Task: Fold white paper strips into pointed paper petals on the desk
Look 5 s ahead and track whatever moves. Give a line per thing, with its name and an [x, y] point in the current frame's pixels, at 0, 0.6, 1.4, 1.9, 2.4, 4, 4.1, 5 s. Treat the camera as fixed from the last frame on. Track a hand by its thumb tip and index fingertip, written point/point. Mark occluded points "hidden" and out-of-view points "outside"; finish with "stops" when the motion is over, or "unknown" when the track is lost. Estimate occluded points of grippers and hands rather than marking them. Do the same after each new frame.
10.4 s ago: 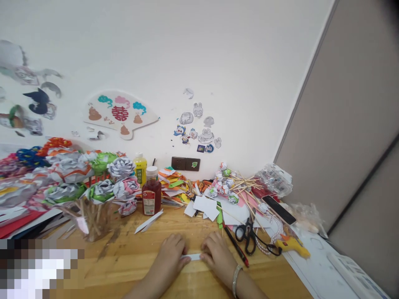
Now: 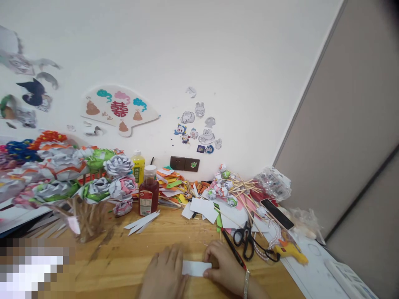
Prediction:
wider folded white paper piece: [196, 268] [195, 278] [196, 277] [194, 281] [194, 263] [191, 270] stops
left hand: [177, 274]/[182, 256] [192, 278]/[190, 294] [206, 280]/outside outside [191, 272]/[184, 277] unknown
right hand: [205, 276]/[206, 265] [200, 262]/[203, 267] [193, 282]/[193, 277] [198, 272]/[192, 276] [207, 252]/[203, 251] [195, 276]/[201, 281] [193, 283]/[197, 285] [195, 290]/[196, 288]

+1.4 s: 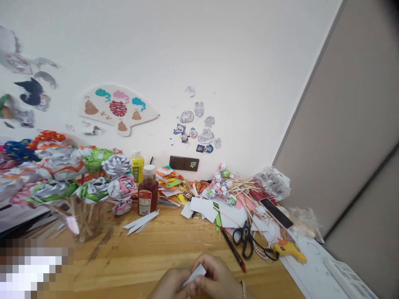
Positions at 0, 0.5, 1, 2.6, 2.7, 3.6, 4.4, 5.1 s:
wider folded white paper piece: [195, 276] [193, 280] [193, 262] [190, 269] stops
left hand: [205, 279]/[191, 298] outside/[189, 298] [190, 271]/[183, 276] unknown
right hand: [192, 281]/[192, 276] [197, 271]/[192, 275] [206, 252]/[202, 250] [194, 275]/[200, 280] [192, 282]/[196, 284] [194, 289]/[195, 287] [192, 289]/[195, 284] [191, 287]/[191, 284]

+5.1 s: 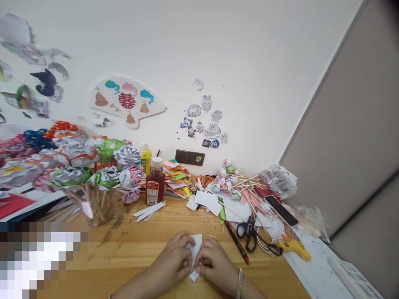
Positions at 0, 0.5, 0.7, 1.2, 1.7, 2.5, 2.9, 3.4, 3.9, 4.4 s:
left hand: [192, 269]/[192, 271] [190, 268]/[194, 261] [189, 268]/[193, 262] [190, 267]/[193, 263] [189, 267]/[193, 263] [189, 269]/[194, 260] [186, 255]/[192, 242] [186, 255]/[194, 246] [186, 254]/[194, 239] [186, 254]/[195, 244]
right hand: [195, 273]/[195, 270] [196, 272]/[195, 268] [194, 276]/[195, 266] [195, 289]/[194, 267] [193, 287]/[194, 267] [192, 284]/[195, 263] [195, 284]/[195, 262] [202, 280]/[198, 260] [201, 278]/[197, 259] [208, 263]/[200, 254]

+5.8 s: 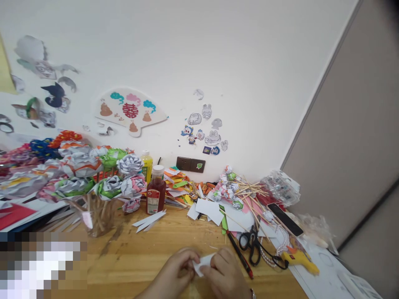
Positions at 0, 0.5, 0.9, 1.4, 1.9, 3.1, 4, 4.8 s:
left hand: [190, 275]/[199, 268] [193, 278]/[198, 285] [188, 296]/[194, 294] [187, 288]/[190, 290] [188, 281]/[190, 285] [195, 281]/[195, 277] [194, 277]/[196, 270] [193, 277]/[196, 272]
right hand: [205, 266]/[202, 270] [203, 275]/[200, 276] [201, 286]/[198, 279] [200, 280]/[201, 278] [199, 276]/[202, 275] [199, 280]/[200, 276] [202, 275]/[202, 273] [200, 289]/[201, 274]

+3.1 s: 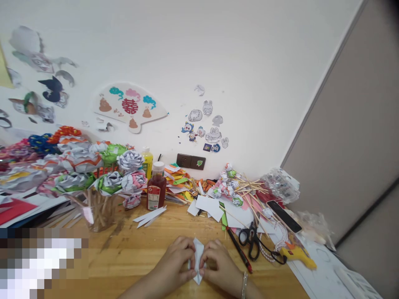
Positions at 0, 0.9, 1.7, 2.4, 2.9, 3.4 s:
right hand: [199, 273]/[200, 269] [202, 268]/[203, 267] [200, 281]/[201, 267] [202, 268]/[200, 268] [199, 279]/[200, 266] [206, 266]/[202, 259]

